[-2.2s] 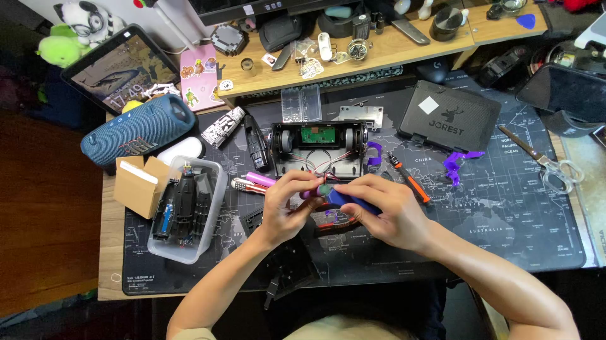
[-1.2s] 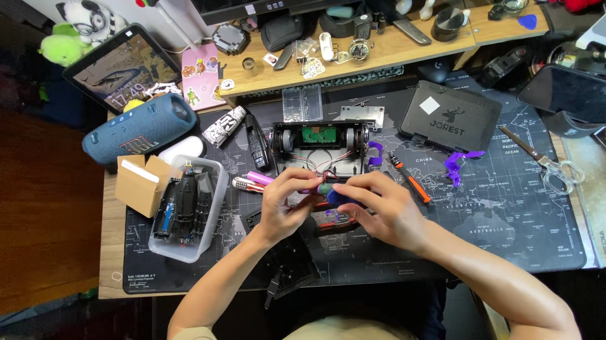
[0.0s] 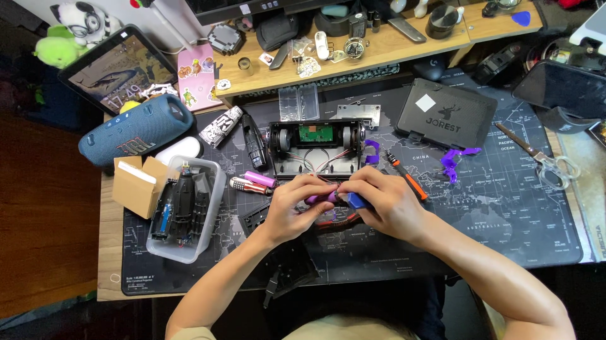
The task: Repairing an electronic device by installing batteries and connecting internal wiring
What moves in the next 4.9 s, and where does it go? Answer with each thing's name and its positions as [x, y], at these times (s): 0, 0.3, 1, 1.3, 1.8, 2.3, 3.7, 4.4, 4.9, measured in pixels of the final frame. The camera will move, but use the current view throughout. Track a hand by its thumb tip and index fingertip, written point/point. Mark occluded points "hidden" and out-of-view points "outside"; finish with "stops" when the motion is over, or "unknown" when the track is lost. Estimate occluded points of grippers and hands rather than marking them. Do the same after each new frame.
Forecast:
purple battery cell with wires: [322, 197] [324, 197] [327, 188] [328, 188] [326, 188] [323, 187] [316, 184] [323, 197] [324, 194]
blue utility knife: [357, 200] [363, 193] [470, 104] [455, 106] [465, 94] [454, 105] [362, 202] [357, 205] [356, 202]
left hand: [335, 202]/[335, 189] [334, 201]/[337, 189] [325, 193]/[330, 180] [327, 194]/[333, 182] [326, 193]/[332, 182] [324, 193]/[330, 182] [316, 190]/[325, 175] [326, 204]/[330, 189] [324, 200]/[330, 187]
right hand: [352, 194]/[341, 191] [344, 189]/[343, 190] [456, 95]/[460, 94] [449, 112]/[455, 99] [459, 96]/[467, 89] [449, 110]/[451, 103] [339, 198]/[334, 187] [337, 199]/[333, 193] [335, 198]/[332, 192]

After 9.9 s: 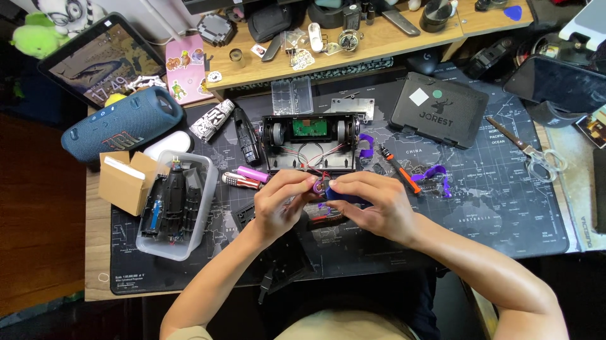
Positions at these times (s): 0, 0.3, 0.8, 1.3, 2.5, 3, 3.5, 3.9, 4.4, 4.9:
purple battery cell with wires: [317, 186] [317, 187] [318, 186] [316, 185] [318, 185] [315, 186] [317, 187] [317, 188] [316, 187] [292, 166]
blue utility knife: [348, 196] [349, 196] [349, 197] [349, 196] [349, 197] [349, 197] [348, 200] [348, 199] [348, 198] [377, 176]
left hand: [316, 187]/[316, 181] [317, 187]/[317, 180] [319, 187]/[317, 180] [319, 188]/[317, 179] [318, 186]/[318, 180] [319, 191]/[320, 174] [322, 194]/[322, 177] [324, 194]/[322, 178] [319, 192]/[321, 179] [295, 170]/[301, 162]
right hand: [329, 200]/[330, 189] [328, 199]/[328, 189] [330, 199]/[329, 188] [330, 200]/[331, 184] [327, 197]/[329, 190] [328, 199]/[331, 189] [327, 201]/[329, 191] [327, 200]/[328, 191] [329, 201]/[335, 186] [377, 141]/[353, 144]

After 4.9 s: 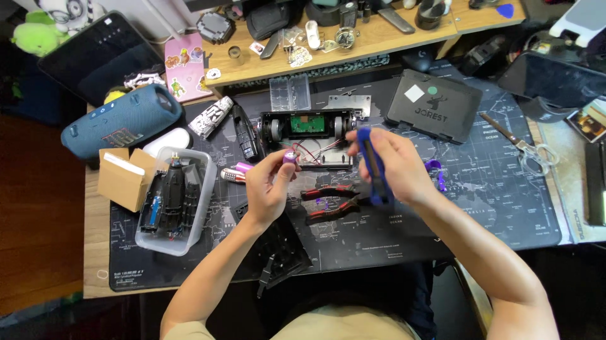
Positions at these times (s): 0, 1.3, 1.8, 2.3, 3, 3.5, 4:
purple battery cell with wires: [290, 159] [290, 156] [294, 160] [300, 167] [307, 172] stops
blue utility knife: [373, 168] [368, 119] [347, 160] [335, 172] [337, 178] stops
left hand: [293, 163]/[298, 156] [291, 159]/[299, 155] [298, 163]/[301, 154] [305, 172]/[307, 159] [310, 178]/[311, 164] stops
right hand: [373, 134]/[350, 137] [369, 141]/[372, 90] [351, 176]/[339, 147] [336, 182]/[326, 162] [331, 187]/[323, 168] [333, 187]/[324, 172] [329, 191]/[325, 171]

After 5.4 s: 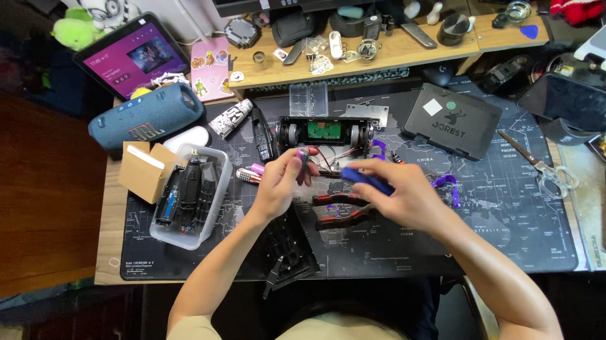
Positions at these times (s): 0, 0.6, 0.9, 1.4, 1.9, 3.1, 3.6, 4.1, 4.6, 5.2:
purple battery cell with wires: [302, 164] [301, 173] [323, 188] [325, 186] [314, 176] [329, 186] [329, 188] [316, 180] [331, 189] [309, 176]
blue utility knife: [367, 180] [389, 155] [409, 162] [409, 162] [409, 162] [409, 162] [409, 162] [409, 162] [409, 162] [395, 150]
left hand: [299, 158]/[317, 154] [298, 155]/[315, 159] [323, 178]/[334, 179] [324, 179]/[330, 177] [313, 175]/[315, 166] [326, 178]/[327, 172] [327, 178]/[327, 173] [313, 167]/[311, 158] [335, 194]/[333, 173] [306, 176]/[315, 164]
right hand: [356, 185]/[347, 163] [385, 164]/[387, 141] [336, 186]/[334, 171] [342, 181]/[342, 181] [342, 180]/[336, 172] [334, 192]/[338, 188] [332, 196]/[340, 196] [337, 186]/[334, 160] [336, 187]/[337, 178] [393, 159]/[396, 143]

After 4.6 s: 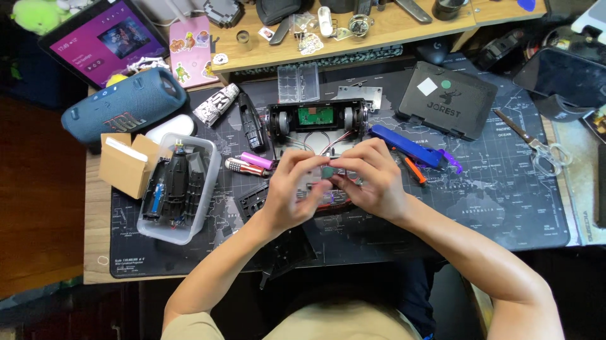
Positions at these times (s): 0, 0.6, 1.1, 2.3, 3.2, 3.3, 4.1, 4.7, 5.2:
purple battery cell with wires: [325, 176] [301, 163] [307, 158] [320, 166] stops
blue utility knife: [406, 145] [390, 133] [376, 145] [372, 148] [368, 155] [365, 156] [368, 165] [369, 168] [372, 164]
left hand: [330, 181]/[326, 159] [298, 163]/[307, 150] [301, 159]/[314, 148] [320, 173]/[324, 160] [320, 170]/[321, 157] [321, 170]/[321, 157] [325, 173]/[319, 159] stops
right hand: [330, 173]/[331, 165] [387, 142]/[390, 125] [353, 167]/[344, 144] [344, 166]/[343, 146] [341, 168]/[341, 149] [341, 168]/[342, 151] [343, 172]/[344, 159] stops

